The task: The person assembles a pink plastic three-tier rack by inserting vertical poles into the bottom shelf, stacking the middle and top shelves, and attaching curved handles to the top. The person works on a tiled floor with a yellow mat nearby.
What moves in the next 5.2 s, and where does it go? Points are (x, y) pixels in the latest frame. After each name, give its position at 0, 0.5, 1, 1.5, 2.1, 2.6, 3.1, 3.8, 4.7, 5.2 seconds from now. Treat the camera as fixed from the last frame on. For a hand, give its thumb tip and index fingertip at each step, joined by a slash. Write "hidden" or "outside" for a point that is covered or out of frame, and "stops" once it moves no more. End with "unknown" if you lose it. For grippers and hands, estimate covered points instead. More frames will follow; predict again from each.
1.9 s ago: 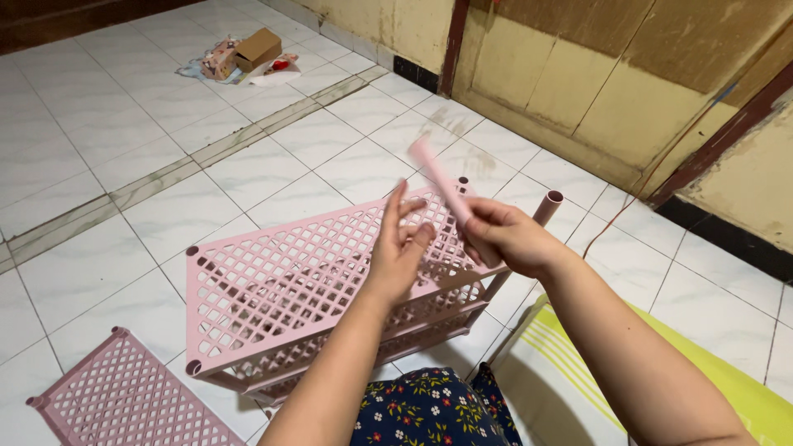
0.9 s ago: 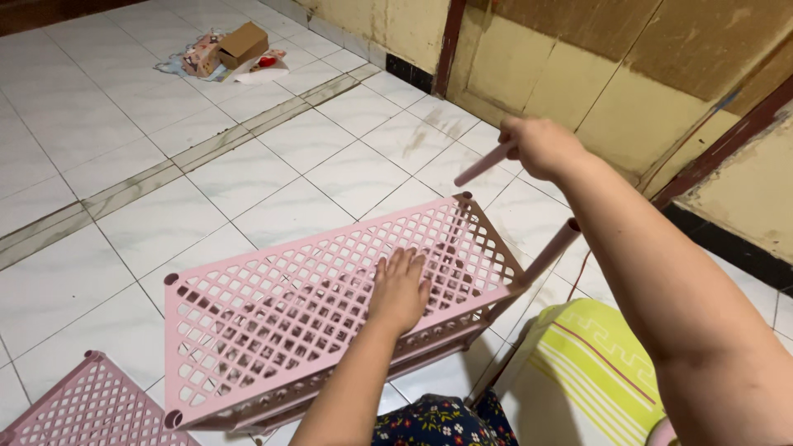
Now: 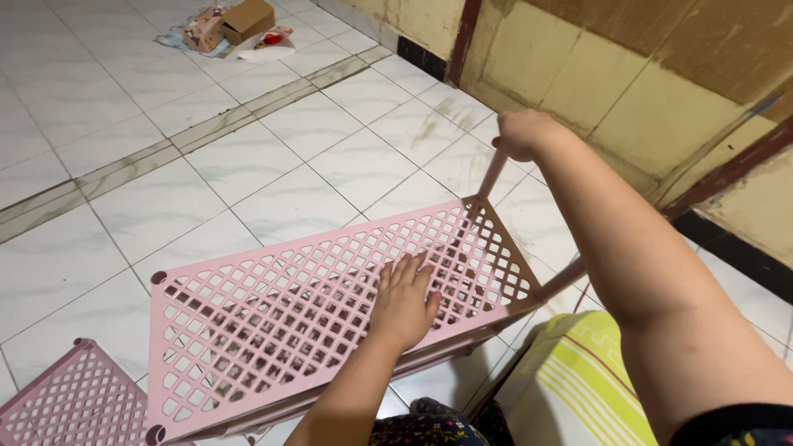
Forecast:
straight pink pole: hidden hidden hidden outside outside outside (609, 439) (249, 407) (72, 437) outside
straight pink pole: hidden hidden hidden outside outside outside (571, 393) outside (142, 427) (143, 416)
left hand: (437, 294)/(428, 265) (436, 293)/(426, 265) (440, 292)/(431, 264) (490, 341)/(504, 314) outside outside/(601, 439) (599, 411)/(584, 393) (106, 435)/(99, 417) (161, 425)/(154, 376) (170, 419)/(158, 370)
right hand: (498, 146)/(509, 139) (505, 138)/(504, 135) (495, 148)/(516, 115) outside/(717, 437) outside outside outside/(603, 429) (248, 392)/(274, 332) (109, 390)/(78, 352) (75, 403)/(63, 394)

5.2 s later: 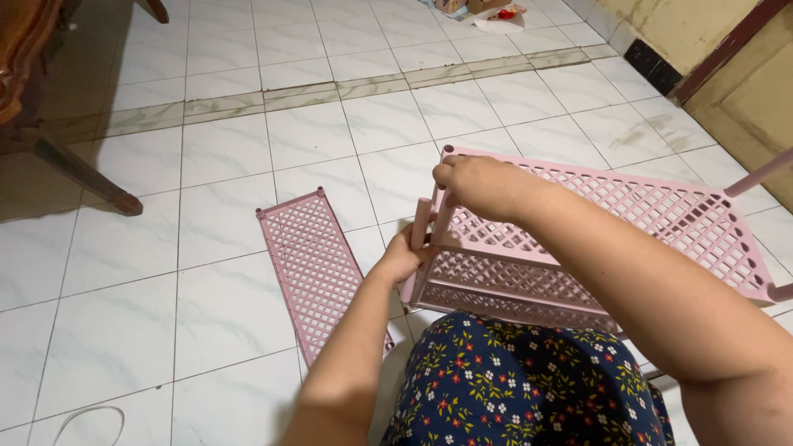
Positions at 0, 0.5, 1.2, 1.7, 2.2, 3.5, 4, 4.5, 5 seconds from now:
straight pink pole: (444, 216) (444, 218) (457, 220) (457, 220) (480, 198) (483, 188) (481, 184) (476, 199) (469, 216)
straight pink pole: (418, 242) (415, 242) (384, 198) (520, 126) (505, 130) (482, 112) (479, 111) (471, 120) (471, 120)
left hand: (438, 249)/(435, 217) (436, 251)/(432, 224) (399, 202)/(383, 190) (501, 143)/(486, 96) (484, 187)/(485, 203) (491, 187)/(488, 202) (487, 183)/(487, 198) (477, 185)/(481, 200) (418, 222)/(409, 213)
right hand: (457, 194)/(449, 187) (446, 203)/(462, 183) (446, 167)/(454, 150) (546, 113)/(553, 101) (524, 124)/(520, 115) (484, 101)/(477, 90) (483, 101)/(489, 82) (482, 135)/(505, 88) (493, 283)/(496, 269)

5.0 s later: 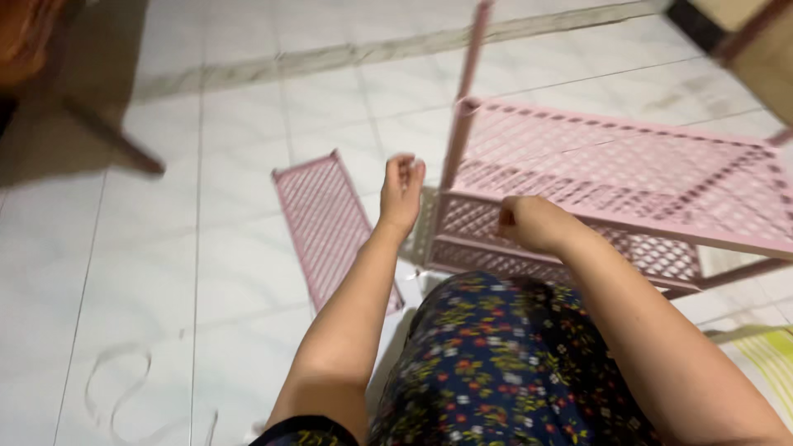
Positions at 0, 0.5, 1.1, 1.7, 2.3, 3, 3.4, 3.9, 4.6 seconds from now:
pink lattice shelf panel: (330, 235) (330, 235) (341, 237) (353, 247) (346, 233) (331, 200) (339, 139) outside (693, 49)
left hand: (421, 168)/(413, 159) (354, 345)/(335, 317) (348, 340)/(339, 334) (355, 349)/(354, 349) (343, 332)/(345, 330) (274, 179)/(275, 174) (150, 245)/(123, 256) (241, 72)/(222, 75) (472, 32)/(469, 56)
right hand: (493, 231)/(499, 219) (400, 291)/(390, 273) (409, 310)/(396, 300) (408, 304)/(410, 307) (411, 288)/(411, 300) (378, 226)/(384, 211) (483, 147)/(480, 141) outside outside

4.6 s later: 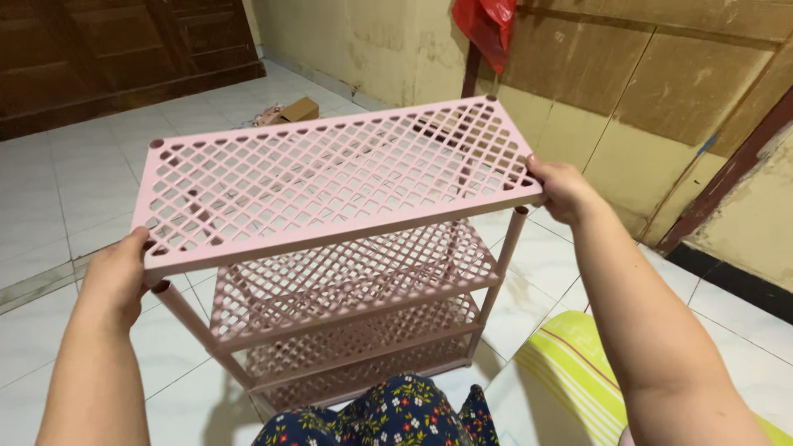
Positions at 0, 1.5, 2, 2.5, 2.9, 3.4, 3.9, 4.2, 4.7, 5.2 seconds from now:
pink lattice shelf panel: (341, 180) (354, 188) (341, 194) (343, 198) (338, 205) (329, 199) (321, 204) (334, 210) (336, 206) (360, 221)
left hand: (142, 229)/(161, 240) (156, 236)/(179, 248) (154, 240)/(188, 244) (163, 244)/(194, 260) (175, 225)/(189, 250) (169, 218)/(163, 266) (171, 221)/(132, 250) (187, 218)/(145, 241) (188, 228)/(164, 258) (203, 168)/(188, 192)

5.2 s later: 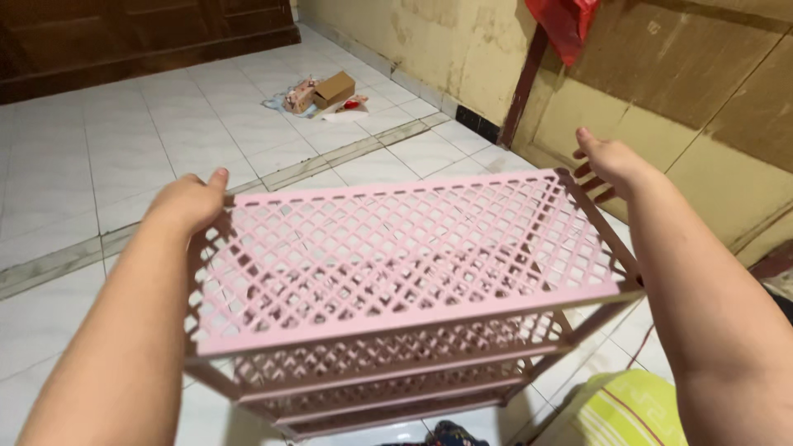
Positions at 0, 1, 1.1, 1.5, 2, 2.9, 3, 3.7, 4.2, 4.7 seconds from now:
pink lattice shelf panel: (409, 260) (410, 249) (403, 256) (413, 246) (413, 258) (397, 281) stops
curved pink handle: hidden hidden hidden hidden hidden outside outside outside (684, 380) (506, 295)
curved pink handle: hidden hidden hidden hidden hidden outside outside outside outside (651, 330)
left hand: (223, 172)/(204, 197) (250, 192)/(249, 218) (244, 191)/(246, 213) (253, 195)/(255, 218) (249, 191)/(244, 211) (530, 330)/(510, 267) (520, 325)/(506, 273) outside (651, 404)/(634, 379) (486, 289)/(468, 247)
right hand: (581, 131)/(574, 159) (536, 159)/(544, 189) (538, 162)/(543, 190) (534, 160)/(539, 183) (536, 154)/(548, 163) (632, 344)/(639, 314) (657, 399)/(665, 368) outside outside (587, 311)/(592, 260)

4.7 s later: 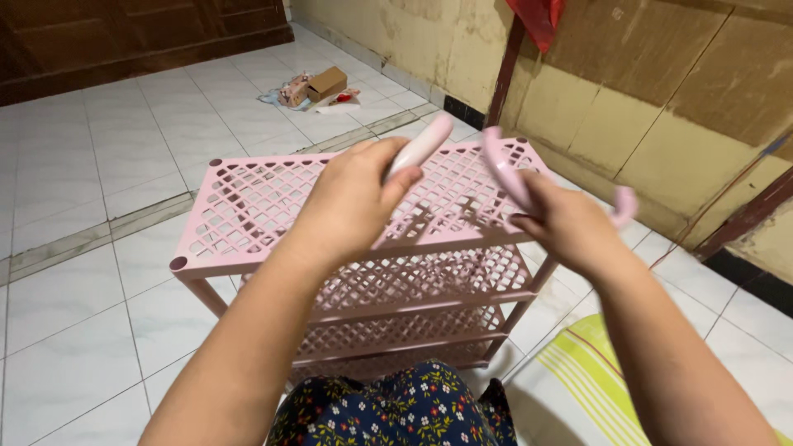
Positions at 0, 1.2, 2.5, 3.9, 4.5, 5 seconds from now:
curved pink handle: (415, 151) (354, 207) stops
curved pink handle: (527, 198) (629, 76) (572, 134) (579, 132) (574, 135) (573, 137)
left hand: (419, 175)/(410, 153) (541, 234)/(538, 200) (545, 238)/(542, 201) stops
right hand: (515, 224)/(520, 185) (607, 103)/(617, 101) (559, 160)/(567, 148) (567, 159)/(572, 148) (566, 162)/(567, 150) (563, 168)/(563, 155)

